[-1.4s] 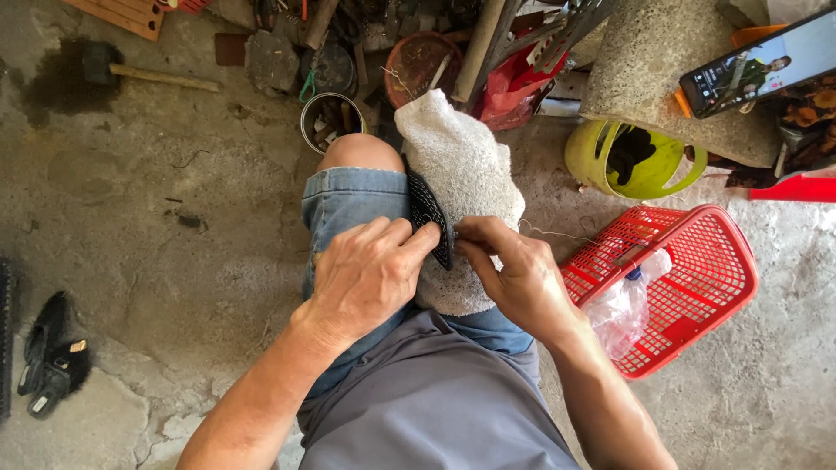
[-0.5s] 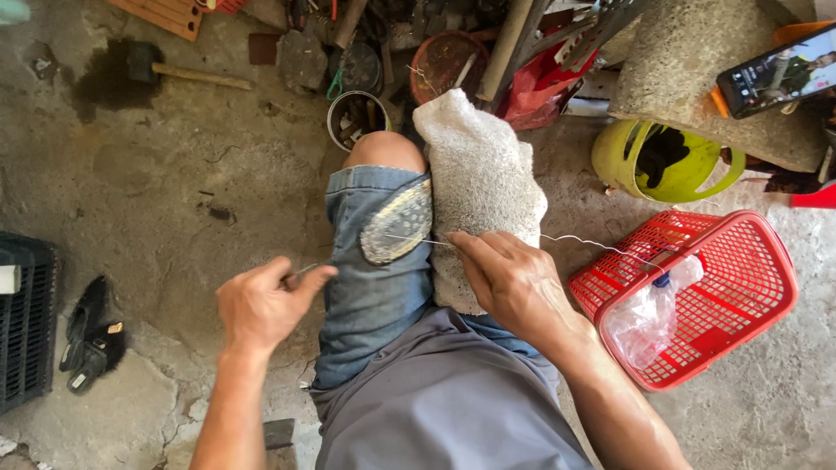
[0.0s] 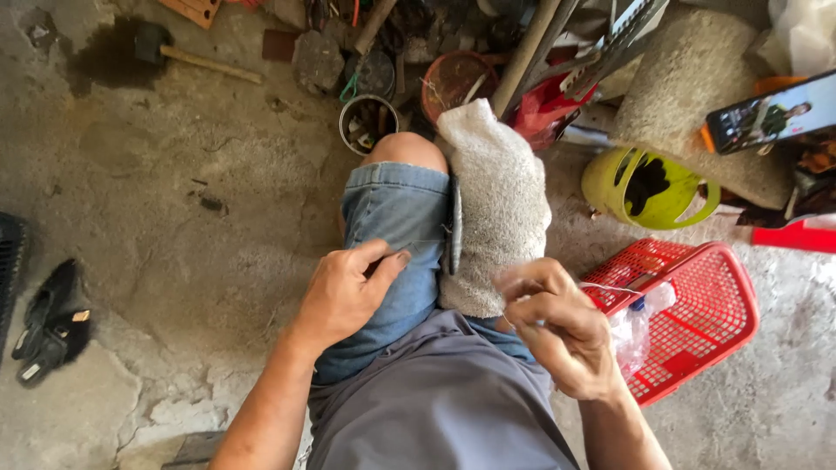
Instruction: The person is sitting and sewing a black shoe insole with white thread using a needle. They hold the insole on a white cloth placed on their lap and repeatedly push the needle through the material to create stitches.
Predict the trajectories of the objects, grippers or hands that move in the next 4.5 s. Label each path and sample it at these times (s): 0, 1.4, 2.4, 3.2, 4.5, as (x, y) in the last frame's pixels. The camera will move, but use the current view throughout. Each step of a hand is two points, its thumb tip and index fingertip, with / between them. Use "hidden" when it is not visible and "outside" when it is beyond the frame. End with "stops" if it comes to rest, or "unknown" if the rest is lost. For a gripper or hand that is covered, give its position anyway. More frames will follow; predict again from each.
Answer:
black stitched shoe insole: (455, 227) (475, 195) (474, 195) (477, 187) (486, 194)
sewing awl needle with wooden handle: (389, 255) hidden (503, 247) (505, 222) (510, 229)
white sewing thread: (588, 285) (616, 257) (619, 263) (562, 237) (495, 191)
left hand: (404, 257)/(366, 280) (512, 237)/(507, 233) (494, 217)/(507, 213) (512, 230)/(513, 235) (508, 230)/(504, 231)
right hand: (523, 321)/(509, 328) (526, 242)/(521, 222) (530, 241)/(523, 226) (573, 246)/(574, 247) (540, 281)/(568, 243)

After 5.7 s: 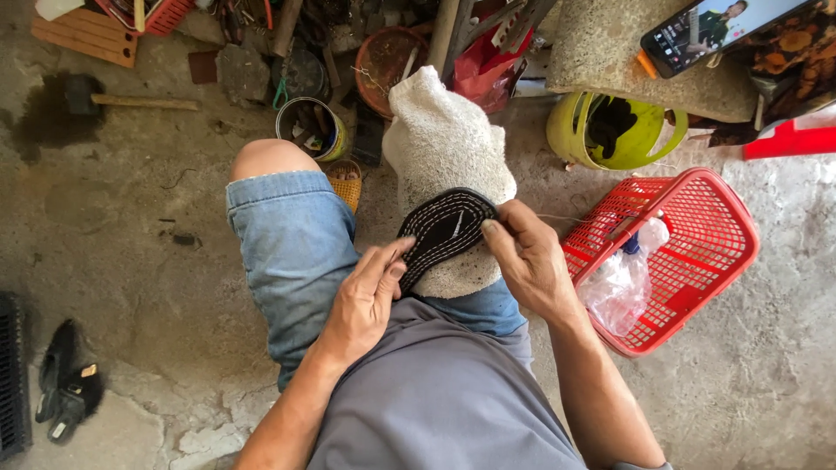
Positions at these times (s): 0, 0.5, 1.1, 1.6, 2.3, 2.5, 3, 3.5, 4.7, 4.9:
black stitched shoe insole: (439, 235) (446, 218) (450, 212) (405, 189) (391, 193) (371, 198) (380, 200) (352, 205) (344, 197) (343, 191)
sewing awl needle with wooden handle: (452, 230) (456, 222) (459, 218) (417, 191) hidden hidden hidden hidden (368, 183) (359, 186)
white sewing thread: (555, 217) (561, 215) (560, 211) (545, 213) (461, 195) (522, 212) (412, 184) (424, 198) (534, 214) (534, 212)
left hand: (398, 267)/(412, 241) (425, 265)/(448, 228) (427, 256)/(455, 226) (381, 231)/(417, 196) (376, 209)/(413, 186) (347, 204)/(380, 194) (357, 204)/(384, 193) (351, 189)/(377, 169) (367, 189)/(361, 194) (367, 189)/(344, 204)
right hand: (491, 225)/(487, 233) (489, 218)/(491, 215) (491, 216)/(492, 215) (444, 196)/(449, 202) (454, 199)/(447, 191) (555, 164)/(549, 154) (420, 200)/(417, 193) (456, 196)/(446, 206) (410, 186)/(393, 165) (406, 185)/(381, 175)

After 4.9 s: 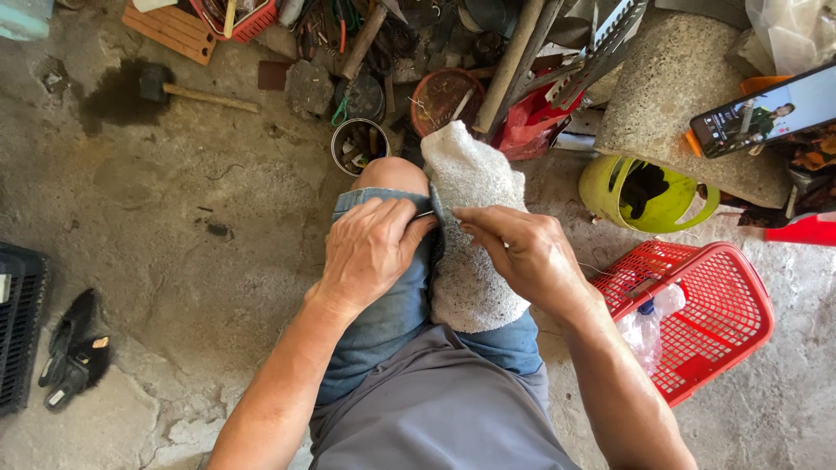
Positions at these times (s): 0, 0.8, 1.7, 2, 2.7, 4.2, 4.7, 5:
black stitched shoe insole: (436, 225) (429, 234) (429, 234) (438, 232) (458, 225) (484, 219) (495, 219) (491, 219)
sewing awl needle with wooden handle: (423, 215) hidden (390, 242) (414, 257) hidden (465, 228) stops
white sewing thread: (590, 268) (565, 254) (437, 218) (587, 284) (592, 261) (605, 269) (531, 245) (532, 248)
left hand: (431, 219)/(405, 229) (401, 255)/(344, 273) (413, 233)/(413, 228) (418, 233)/(433, 209) (482, 288)/(483, 288) (467, 222)/(470, 222) (487, 227)/(486, 223) (488, 228)/(488, 221)
right hand: (471, 223)/(450, 209) (444, 211)/(458, 177) (615, 187)/(587, 223) (471, 228)/(474, 212) (502, 218)/(492, 216) (504, 219)/(498, 224) (533, 235)/(536, 231) (553, 252)/(556, 255)

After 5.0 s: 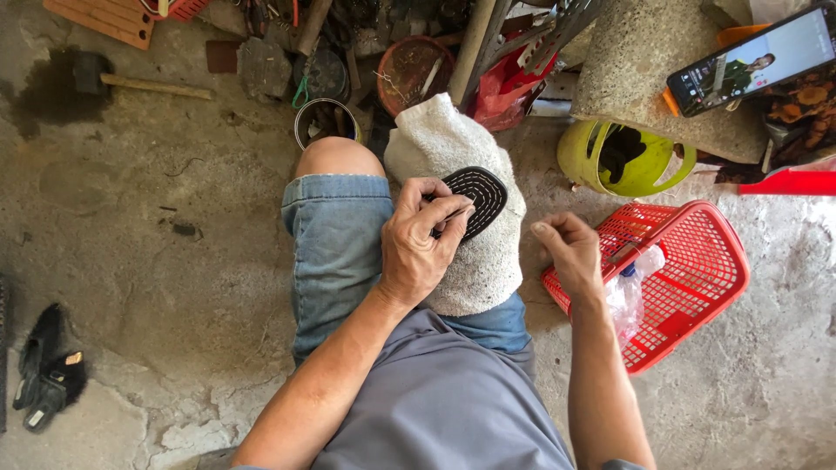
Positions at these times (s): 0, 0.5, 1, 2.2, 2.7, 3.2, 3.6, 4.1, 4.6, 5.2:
black stitched shoe insole: (470, 202) (469, 206) (470, 204) (459, 207) (459, 204) (454, 202) (433, 214) (429, 219) (421, 220) (415, 222)
sewing awl needle with wooden handle: (451, 213) (449, 217) (442, 224) (469, 208) (475, 209) (464, 204) (450, 205) (432, 206) (415, 206) (384, 213)
white sewing thread: (516, 225) (473, 204) (521, 221) (585, 235) (586, 232) (577, 224) (562, 227) (583, 233) (563, 189) (565, 224)
left hand: (469, 208)/(468, 201) (465, 211)/(469, 205) (464, 215)/(461, 216) (435, 248)/(452, 209) (444, 246)/(471, 217) (431, 244)/(467, 214) (408, 221)/(444, 205) (403, 218)/(436, 203) (397, 210)/(417, 207) (388, 208)/(402, 214)
right hand: (537, 226)/(541, 228) (509, 207)/(505, 174) (606, 244)/(584, 243) (495, 211)/(496, 224) (493, 213)/(496, 222) (483, 217)/(489, 213) (457, 216)/(456, 212) (487, 209)/(479, 199) (451, 211)/(448, 195) (460, 238)/(463, 236)

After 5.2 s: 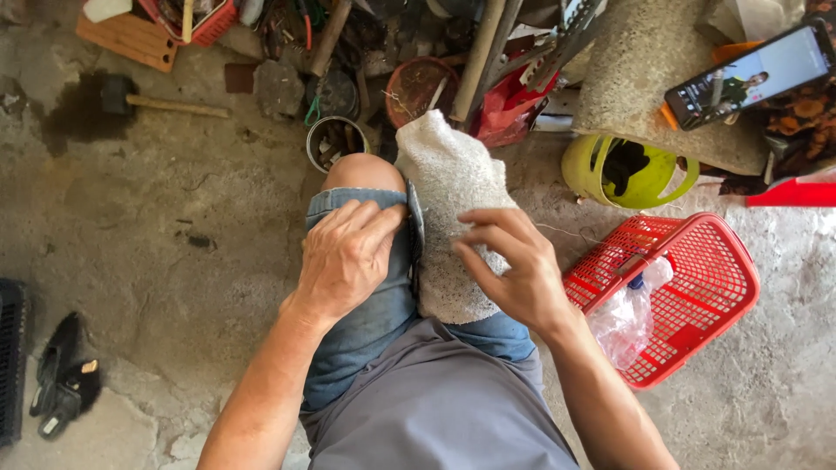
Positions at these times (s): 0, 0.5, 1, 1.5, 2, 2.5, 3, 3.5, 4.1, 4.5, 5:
black stitched shoe insole: (415, 232) (419, 236) (414, 231) (415, 213) (422, 227) (422, 227) (434, 216) (440, 212) (453, 210) stops
sewing awl needle with wooden handle: (386, 224) (359, 229) (353, 228) (350, 241) (346, 253) (352, 239) (419, 217) (424, 220) (432, 218) stops
white sewing thread: (559, 231) (557, 232) (559, 209) (568, 219) (454, 200) (459, 203) (543, 230) (465, 205) (511, 196) (521, 198) (573, 251)
left hand: (390, 219)/(403, 225) (405, 218)/(413, 222) (398, 209)/(401, 222) (397, 213)/(377, 234) (376, 251)/(335, 274) (372, 232)/(368, 213) (424, 214)/(423, 206) (428, 215)/(434, 213) (442, 213)/(444, 214) stops
right hand: (458, 246)/(462, 244) (448, 218)/(434, 205) (443, 220)/(434, 196) (449, 223)/(403, 206) (483, 205)/(471, 152) (497, 200)/(495, 171) (449, 223)/(453, 202) (491, 205)/(478, 207) (543, 195)/(539, 203) (584, 197)/(579, 195) (460, 236)/(469, 205)

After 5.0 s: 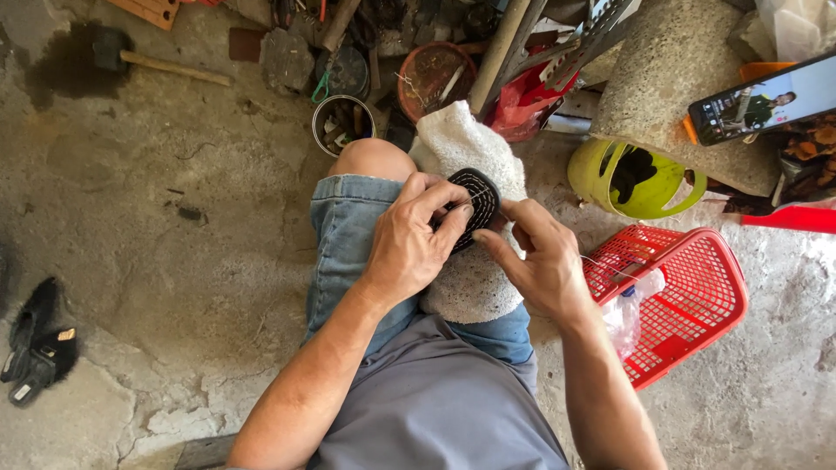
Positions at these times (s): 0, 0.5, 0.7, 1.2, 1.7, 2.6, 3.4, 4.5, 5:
black stitched shoe insole: (470, 209) (468, 214) (465, 221) (468, 324) (446, 405) (480, 425) (568, 318) (614, 279) (607, 274)
white sewing thread: (594, 262) (585, 252) (596, 256) (641, 311) (629, 403) hidden hidden (672, 321) (667, 321)
small lighter: hidden hidden hidden hidden hidden hidden hidden outside (517, 264)
left hand: (465, 206)/(470, 210) (459, 203)/(462, 195) (452, 219)/(448, 185) (461, 306)/(461, 296) (426, 400)/(424, 390) (445, 458)/(463, 433) (454, 28)/(437, 19) outside (471, 256)/(485, 250)
right hand: (478, 236)/(490, 205) (489, 226)/(488, 219) (503, 223)/(500, 216) (525, 264)/(519, 260) (509, 359)/(510, 342) (540, 362)/(529, 358) (629, 315)/(615, 312) (577, 279)/(580, 280) (573, 269)/(567, 268)

